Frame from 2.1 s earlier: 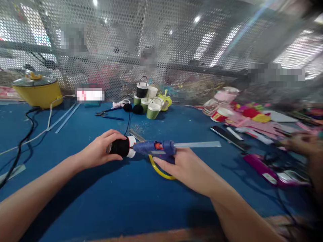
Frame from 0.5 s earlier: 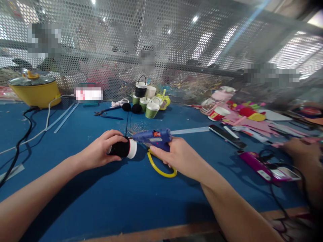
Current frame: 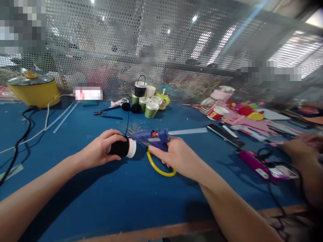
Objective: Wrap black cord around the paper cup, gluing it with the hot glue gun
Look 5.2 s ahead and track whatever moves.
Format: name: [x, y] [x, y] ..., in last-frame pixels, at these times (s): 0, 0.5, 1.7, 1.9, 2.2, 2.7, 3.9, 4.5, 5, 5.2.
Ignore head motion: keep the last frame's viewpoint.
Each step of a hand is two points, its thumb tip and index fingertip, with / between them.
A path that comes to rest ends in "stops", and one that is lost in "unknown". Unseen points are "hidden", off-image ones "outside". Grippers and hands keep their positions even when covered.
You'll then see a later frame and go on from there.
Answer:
paper cup wrapped in black cord: [123, 148] [122, 145] [123, 146] [124, 147] [124, 147] [124, 148] [128, 153] [129, 151] [128, 149] [127, 145]
blue hot glue gun: [153, 138] [154, 144] [153, 137] [151, 135] [152, 127] [154, 125] [162, 130] stops
black cord: [128, 124] [128, 124] [128, 124] [128, 124] [128, 124] [128, 124] [133, 128] [132, 129] stops
left hand: [120, 155]/[127, 142] [121, 153]/[125, 138] [122, 154]/[126, 139] [122, 155]/[127, 140] [121, 155]/[127, 141] [121, 155]/[127, 143] [127, 162]/[130, 144] [126, 160]/[132, 144] [125, 157]/[133, 146] [125, 156]/[125, 133]
right hand: [151, 146]/[155, 153] [153, 152]/[159, 162] [151, 144]/[154, 152] [148, 144]/[157, 153] [149, 137]/[155, 141] [155, 125]/[156, 131] [130, 127]/[132, 132] [128, 131]/[132, 136] [126, 132]/[131, 135] [126, 130]/[130, 132]

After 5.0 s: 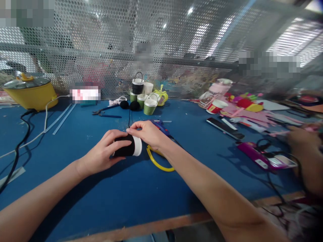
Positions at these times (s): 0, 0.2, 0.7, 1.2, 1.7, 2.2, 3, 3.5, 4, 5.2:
paper cup wrapped in black cord: [128, 147] [126, 143] [125, 145] [127, 148] [127, 151] [127, 150] [124, 147] [121, 144] [122, 144] [123, 146]
blue hot glue gun: [160, 126] [160, 126] [160, 126] [160, 126] [160, 126] [157, 125] [157, 122] [154, 140] [154, 141] [153, 135]
left hand: [125, 154]/[132, 143] [125, 154]/[123, 131] [127, 152]/[125, 136] [127, 157]/[129, 137] [125, 161]/[131, 141] [126, 160]/[128, 143] [122, 155]/[124, 138] [122, 153]/[122, 136] [122, 152]/[123, 136] [122, 154]/[125, 137]
right hand: [124, 130]/[130, 133] [125, 128]/[129, 130] [126, 128]/[127, 131] [125, 131]/[129, 133] [121, 132]/[123, 135] [161, 127]/[162, 127] [156, 135]/[155, 135] [153, 149]/[158, 156] [153, 150]/[156, 155] [152, 143]/[155, 150]

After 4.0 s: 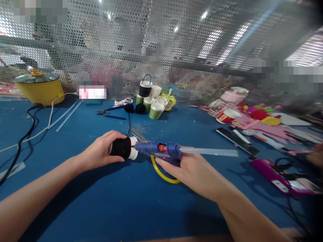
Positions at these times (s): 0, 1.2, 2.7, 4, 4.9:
paper cup wrapped in black cord: [125, 148] [126, 151] [125, 149] [127, 150] [129, 153]
blue hot glue gun: [160, 150] [159, 143] [160, 150] [156, 128] [162, 131]
black cord: [130, 125] [130, 125] [130, 125] [130, 125] [138, 129]
left hand: [124, 157]/[126, 140] [123, 159]/[128, 142] [124, 159]/[127, 140] [121, 158]/[129, 143] [128, 166]/[131, 141]
right hand: [158, 159]/[160, 164] [157, 151]/[160, 159] [159, 158]/[169, 171] [157, 127]/[164, 134] [135, 126]/[138, 131]

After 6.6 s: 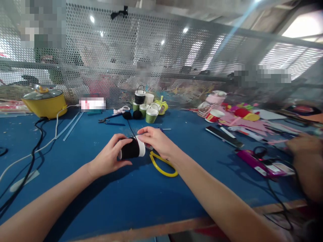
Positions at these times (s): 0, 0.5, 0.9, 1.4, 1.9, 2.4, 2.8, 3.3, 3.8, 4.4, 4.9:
paper cup wrapped in black cord: [132, 149] [128, 150] [114, 143] [114, 142] [118, 136] [120, 140] stops
scissors with red and yellow handles: [157, 157] [157, 157] [155, 152] [156, 140] [152, 139] [147, 148] [148, 149] [148, 148] [149, 151] stops
left hand: [131, 161]/[133, 140] [130, 160]/[132, 139] [118, 151]/[114, 135] [117, 144]/[113, 135] [122, 137]/[117, 129] [124, 142]/[119, 132] [124, 142]/[120, 132] [126, 144]/[119, 132] [127, 146]/[120, 131] [125, 142]/[126, 139] [123, 140]/[124, 137]
right hand: [137, 137]/[138, 134] [140, 138]/[138, 136] [162, 160]/[154, 148] [151, 140]/[148, 142] [143, 151]/[147, 133] [141, 155]/[143, 140] [141, 155]/[142, 142] [139, 160]/[143, 142] [140, 157]/[144, 148] [138, 162]/[144, 143] [140, 156]/[145, 149]

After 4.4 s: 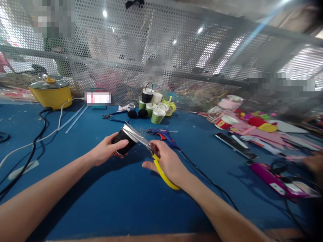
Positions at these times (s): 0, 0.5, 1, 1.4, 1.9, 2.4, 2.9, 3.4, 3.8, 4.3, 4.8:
left hand: [129, 141]/[130, 138] [127, 139]/[128, 135] [128, 141]/[130, 139] [127, 140]/[127, 135] [110, 117]/[118, 124] [126, 136]/[127, 138] [128, 139]/[129, 138] [129, 144]/[129, 142] [131, 145]/[128, 141] stops
right hand: [141, 163]/[148, 144] [143, 157]/[149, 150] [140, 161]/[148, 148] [143, 158]/[149, 153] [143, 160]/[149, 153] [142, 158]/[150, 148] [142, 160]/[150, 151] [141, 162]/[150, 150] [141, 159]/[150, 152] [140, 163]/[149, 149] [142, 158]/[151, 153]

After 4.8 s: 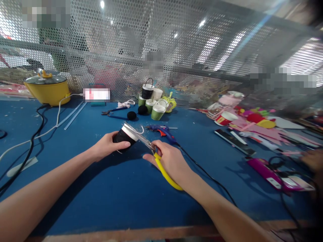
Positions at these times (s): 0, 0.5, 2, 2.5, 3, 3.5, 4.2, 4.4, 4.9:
left hand: [131, 143]/[130, 138] [131, 143]/[130, 142] [128, 139]/[128, 139] [130, 142]/[128, 140] [127, 136]/[128, 138] [130, 141]/[128, 139] stops

